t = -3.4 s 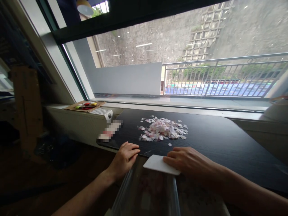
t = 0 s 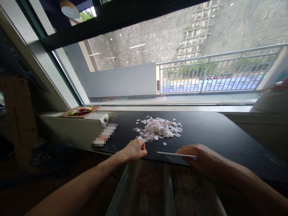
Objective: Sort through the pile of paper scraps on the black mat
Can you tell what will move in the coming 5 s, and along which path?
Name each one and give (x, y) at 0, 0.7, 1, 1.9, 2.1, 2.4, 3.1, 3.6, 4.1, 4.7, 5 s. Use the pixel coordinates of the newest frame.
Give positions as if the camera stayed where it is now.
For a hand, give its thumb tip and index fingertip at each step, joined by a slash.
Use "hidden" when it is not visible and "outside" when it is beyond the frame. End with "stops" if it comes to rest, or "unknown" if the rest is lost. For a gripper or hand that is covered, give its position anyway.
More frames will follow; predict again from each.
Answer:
white plastic scraper card: hidden hidden (177, 154) (179, 154) (168, 149) (148, 143) (150, 146) (151, 148) (155, 148) (165, 148) (170, 149)
left hand: (142, 151)/(143, 152) (140, 154)/(140, 156) (137, 150)/(137, 153) (137, 150)/(140, 149) (137, 167)/(144, 158) (134, 155)/(137, 147) (141, 152)/(144, 153) (142, 154)/(145, 155) (144, 153)/(144, 157) (143, 163)/(146, 155) (137, 165)/(144, 155)

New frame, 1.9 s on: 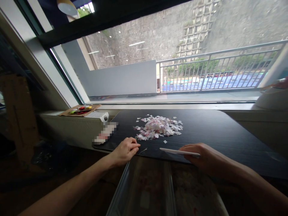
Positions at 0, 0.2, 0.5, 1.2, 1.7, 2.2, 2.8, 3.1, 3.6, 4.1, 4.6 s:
white plastic scraper card: (180, 152) (168, 147) (149, 141) (151, 144) (151, 146) (155, 146) (166, 146) (170, 147) (170, 146) (170, 147) (158, 145)
left hand: (138, 148)/(141, 147) (138, 164)/(145, 156) (135, 153)/(137, 145) (142, 150)/(145, 151) (142, 152)/(146, 153) (145, 151)/(145, 155) (144, 161)/(147, 153) (138, 163)/(144, 153) (142, 160)/(146, 150) (142, 158)/(147, 149) (138, 151)/(139, 137)
right hand: (184, 155)/(181, 162) (170, 151)/(170, 156) (155, 145)/(159, 148) (156, 144)/(152, 148) (158, 146)/(152, 149) (159, 148)/(161, 152) (170, 151)/(174, 154) (173, 152)/(175, 153) (174, 152)/(175, 152) (174, 152)/(175, 153) (162, 151)/(163, 152)

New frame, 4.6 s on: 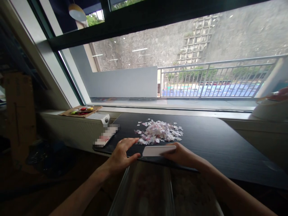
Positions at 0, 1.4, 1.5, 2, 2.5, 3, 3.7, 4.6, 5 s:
white plastic scraper card: (159, 151) (149, 154) (151, 156) (149, 159) (149, 156) (145, 151) (148, 155) stops
left hand: (139, 155)/(140, 141) (133, 157)/(136, 153) (130, 158)/(133, 156) stops
right hand: (163, 156)/(164, 158) (156, 154)/(152, 160) (159, 155)/(154, 160) (159, 158)/(154, 164) (157, 154)/(154, 159) (153, 152)/(150, 155) (154, 155)/(152, 158) (157, 157)/(152, 163) (154, 156)/(152, 160)

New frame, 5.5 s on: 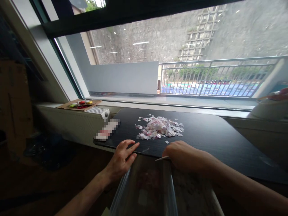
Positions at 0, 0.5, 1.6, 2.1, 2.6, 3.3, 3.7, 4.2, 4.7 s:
white plastic scraper card: (166, 158) (186, 144) (172, 151) (176, 144) (183, 140) (182, 152) (185, 152) (198, 153) (199, 154)
small white paper scrap: (167, 142) (167, 142) (167, 142) (167, 142) (167, 142) (164, 150) (166, 154) (176, 157) (178, 158)
left hand: (134, 153)/(140, 145) (142, 159)/(148, 147) (132, 143)/(135, 140) (163, 137)/(163, 138) (138, 125)/(139, 123) (133, 132)/(134, 130) stops
right hand: (172, 159)/(170, 166) (186, 143)/(180, 143) (180, 151)/(176, 157) (175, 143)/(172, 137) (183, 141)/(180, 140) (185, 154)/(180, 154) (188, 152)/(182, 151) (197, 155)/(192, 155) (202, 156)/(200, 156)

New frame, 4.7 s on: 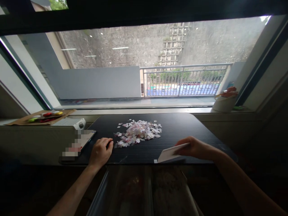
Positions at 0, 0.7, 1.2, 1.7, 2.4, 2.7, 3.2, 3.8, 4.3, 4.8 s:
white plastic scraper card: (172, 153) (174, 152) (178, 149) (178, 150) (177, 149) (177, 150) (172, 151) (166, 150) (148, 140) (152, 143)
left hand: (112, 142)/(113, 141) (111, 142)/(112, 141) (145, 172)/(153, 170) (134, 174)/(143, 164) (89, 182)/(101, 162) (89, 180)/(107, 162) (95, 168)/(110, 154) (96, 166)/(110, 155) (108, 144)/(112, 141) (107, 144)/(110, 137)
right hand: (175, 155)/(174, 154) (177, 156)/(174, 152) (180, 151)/(177, 148) (179, 150)/(177, 147) (177, 148)/(175, 147) (178, 149)/(176, 148) (173, 151)/(172, 149) (166, 152)/(167, 152) (149, 142)/(148, 143) (152, 145)/(153, 147)

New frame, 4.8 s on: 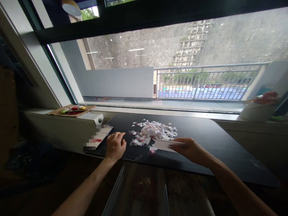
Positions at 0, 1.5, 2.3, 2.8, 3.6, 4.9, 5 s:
white plastic scraper card: (168, 146) (192, 155) (188, 155) (193, 155) (177, 148) (179, 159) (183, 158)
small white paper scrap: hidden (170, 158) (174, 166) hidden hidden hidden hidden
right hand: (169, 148)/(169, 150) (194, 157)/(193, 157) (193, 158)/(187, 153) (196, 158)/(192, 156) (175, 151)/(175, 150) (182, 160)/(180, 156) (183, 160)/(181, 156)

